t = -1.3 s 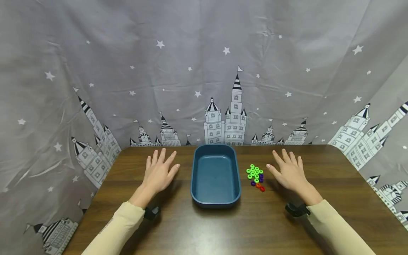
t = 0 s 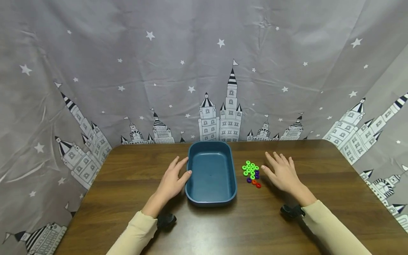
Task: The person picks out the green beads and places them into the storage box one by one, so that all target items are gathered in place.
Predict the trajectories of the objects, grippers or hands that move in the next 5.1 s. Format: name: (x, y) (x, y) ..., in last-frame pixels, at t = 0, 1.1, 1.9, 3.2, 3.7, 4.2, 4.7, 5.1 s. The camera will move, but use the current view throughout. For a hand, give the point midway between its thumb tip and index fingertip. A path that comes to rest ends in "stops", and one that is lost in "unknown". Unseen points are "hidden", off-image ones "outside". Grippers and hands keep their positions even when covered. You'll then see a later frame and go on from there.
right hand: (256, 159) (255, 161) (252, 163) (249, 167) stops

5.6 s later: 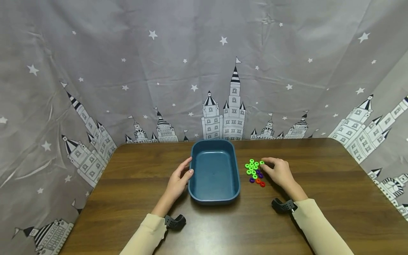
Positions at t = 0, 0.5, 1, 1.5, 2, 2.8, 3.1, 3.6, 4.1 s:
green ring bead: (261, 163) (256, 157) (242, 150) (224, 146) (209, 149) (205, 155) (204, 159) (207, 165) (208, 167)
right hand: (254, 162) (248, 156) (234, 150) (216, 145) (201, 148) (196, 154) (197, 159) (199, 166) (199, 168)

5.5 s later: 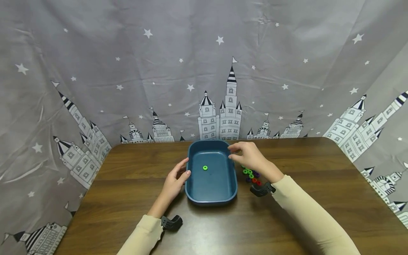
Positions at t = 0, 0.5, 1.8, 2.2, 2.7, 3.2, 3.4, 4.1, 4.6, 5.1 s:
green ring bead: (252, 163) (252, 163) (252, 163) (252, 163) (252, 163) (253, 163) (252, 163) (254, 161) (249, 154) (233, 151)
right hand: (221, 152) (238, 157) (245, 161) (245, 161) (245, 162) (245, 163) (245, 163) (246, 161) (241, 155) (225, 150)

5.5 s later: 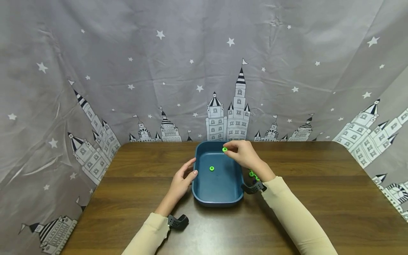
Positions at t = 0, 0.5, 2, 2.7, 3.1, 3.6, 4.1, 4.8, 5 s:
green ring bead: (224, 149) (210, 154) (209, 162) (214, 165) stops
right hand: (216, 149) (202, 154) (201, 162) (206, 166) stops

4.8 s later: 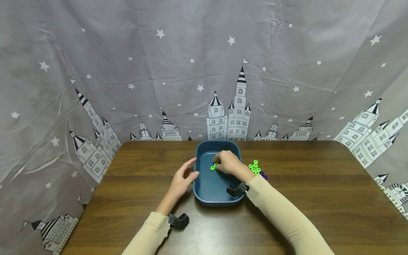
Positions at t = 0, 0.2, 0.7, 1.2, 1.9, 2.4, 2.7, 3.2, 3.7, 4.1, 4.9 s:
right hand: (208, 166) (206, 164) (204, 158) (223, 150) (251, 157) (251, 157) (251, 158) (249, 161) stops

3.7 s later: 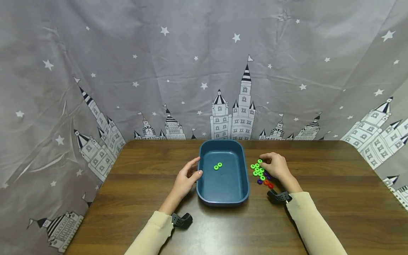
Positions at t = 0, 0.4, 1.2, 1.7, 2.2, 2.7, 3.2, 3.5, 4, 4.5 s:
green ring bead: (259, 161) (260, 161) (260, 162) (260, 161) (261, 159) (259, 155) (250, 154) (244, 156) (232, 163) (222, 169)
right hand: (253, 161) (252, 161) (252, 161) (252, 161) (254, 159) (251, 155) (242, 154) (236, 157) (224, 163) (214, 169)

